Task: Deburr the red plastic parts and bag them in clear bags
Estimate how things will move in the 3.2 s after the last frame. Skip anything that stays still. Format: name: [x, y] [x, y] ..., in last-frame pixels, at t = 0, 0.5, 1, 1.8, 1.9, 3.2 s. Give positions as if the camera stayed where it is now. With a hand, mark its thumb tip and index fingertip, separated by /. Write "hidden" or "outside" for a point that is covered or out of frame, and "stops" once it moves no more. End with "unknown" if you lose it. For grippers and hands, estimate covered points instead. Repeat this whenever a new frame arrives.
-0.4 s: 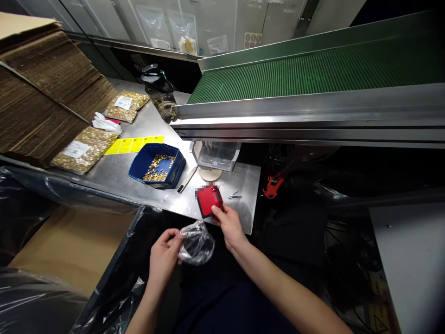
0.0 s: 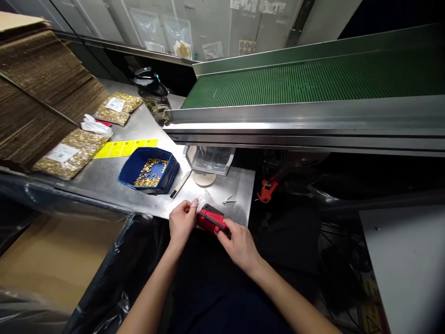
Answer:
red and black plastic housing: [211, 220] [221, 209] [214, 218] [207, 216] [207, 215] [216, 221]
small clear plastic bag: [202, 206] [210, 203] [214, 216] [209, 215] [209, 217] [216, 216]
left hand: [197, 200]/[196, 212] [200, 215]/[203, 212] [225, 236]/[235, 235] [199, 213]/[202, 211] [197, 210]/[201, 210] [212, 229]/[218, 220]
right hand: [220, 230]/[218, 230] [226, 217]/[223, 218] [219, 222]/[218, 228] [213, 207]/[220, 204] [212, 204]/[218, 206] [220, 231]/[213, 229]

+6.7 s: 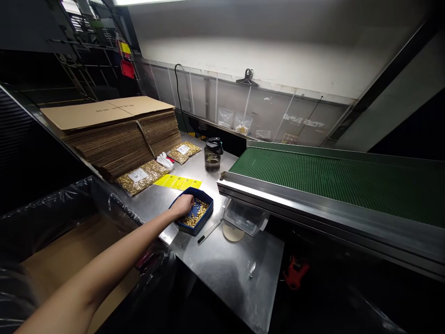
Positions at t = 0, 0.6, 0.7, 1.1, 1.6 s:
left hand: [197, 204]/[195, 201] [212, 210]/[206, 214] [219, 220]/[213, 225] [262, 272]/[260, 268] [291, 291]/[280, 273]

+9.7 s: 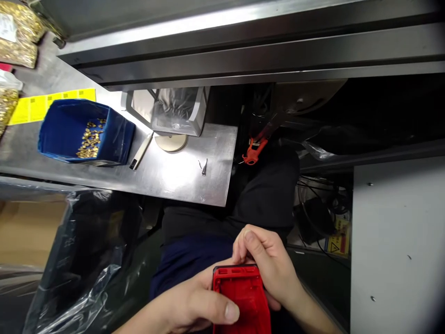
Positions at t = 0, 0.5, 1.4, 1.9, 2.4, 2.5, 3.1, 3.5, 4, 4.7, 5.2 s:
red and black plastic housing: [241, 302] [239, 305] outside outside [234, 303] [234, 299] [236, 300] [228, 298] [223, 297] [200, 278] [211, 264]
metal nail clipper: [204, 167] [204, 167] [204, 167] [204, 167] [204, 167] [204, 167] [204, 167] [204, 167] [204, 167] [207, 174] [220, 218]
left hand: [241, 324]/[271, 282] [238, 315]/[265, 275] outside/[271, 306] outside/[265, 306] [233, 304]/[259, 274] [233, 301]/[256, 278] [241, 301]/[259, 278] [227, 298]/[254, 268] outside/[244, 254] [176, 288]/[212, 229] [199, 272]/[216, 225]
right hand: [244, 231]/[244, 262] [243, 230]/[245, 261] [251, 255]/[250, 282] [242, 250]/[239, 275] [243, 223]/[241, 247] [242, 222]/[238, 243] [228, 261]/[208, 268] [252, 220]/[242, 223] [247, 190]/[245, 195] [209, 179]/[208, 177] [221, 226]/[217, 218]

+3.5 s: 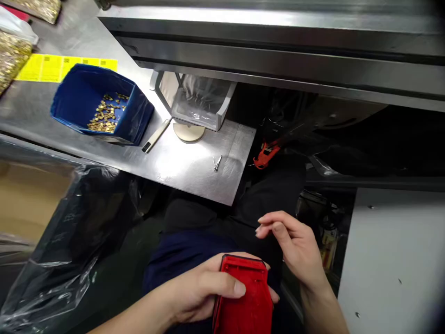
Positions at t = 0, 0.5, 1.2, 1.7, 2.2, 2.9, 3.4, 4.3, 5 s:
red and black plastic housing: [243, 296] [244, 294] [212, 272] [224, 260] [227, 264] [231, 267] [228, 271] [229, 276] [227, 277]
metal nail clipper: [217, 163] [217, 163] [222, 170] [236, 215] [252, 212] [241, 241] [231, 248] [229, 239] [225, 241]
left hand: [246, 295]/[268, 269] outside/[260, 255] [195, 279]/[222, 224] [217, 266]/[227, 221] [220, 274]/[233, 223] [238, 282]/[238, 225] [244, 298]/[239, 228] [227, 262]/[241, 247] [234, 268]/[238, 258]
right hand: [270, 222]/[257, 223] [264, 192]/[259, 196] [223, 175]/[222, 172] [237, 223]/[233, 215] [244, 219]/[246, 213] [243, 253]/[237, 239] [235, 259]/[228, 250] [242, 251]/[229, 240] [238, 251]/[224, 241]

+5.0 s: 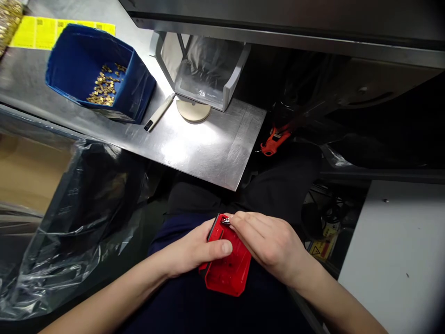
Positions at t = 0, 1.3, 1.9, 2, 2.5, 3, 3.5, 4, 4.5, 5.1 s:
red and black plastic housing: [228, 257] [206, 213] [228, 210] [226, 211] [232, 214] [240, 223] [235, 215] [230, 217] [232, 215] [230, 219]
metal nail clipper: [227, 223] [220, 150] stops
left hand: [236, 249]/[240, 240] [191, 190]/[214, 195] [206, 198]/[217, 188] [203, 197]/[218, 185] [214, 228]/[208, 191] [227, 247]/[205, 191] [232, 233]/[230, 193] [226, 216]/[236, 199] [223, 211]/[234, 189] [224, 207]/[234, 186]
right hand: [240, 233]/[226, 222] [211, 241]/[205, 218] [229, 233]/[232, 206] [227, 231]/[231, 207] [249, 233]/[241, 198] [258, 238]/[246, 205] [237, 248]/[244, 211] [245, 236]/[239, 243] [238, 243]/[234, 249] [237, 210]/[227, 202]

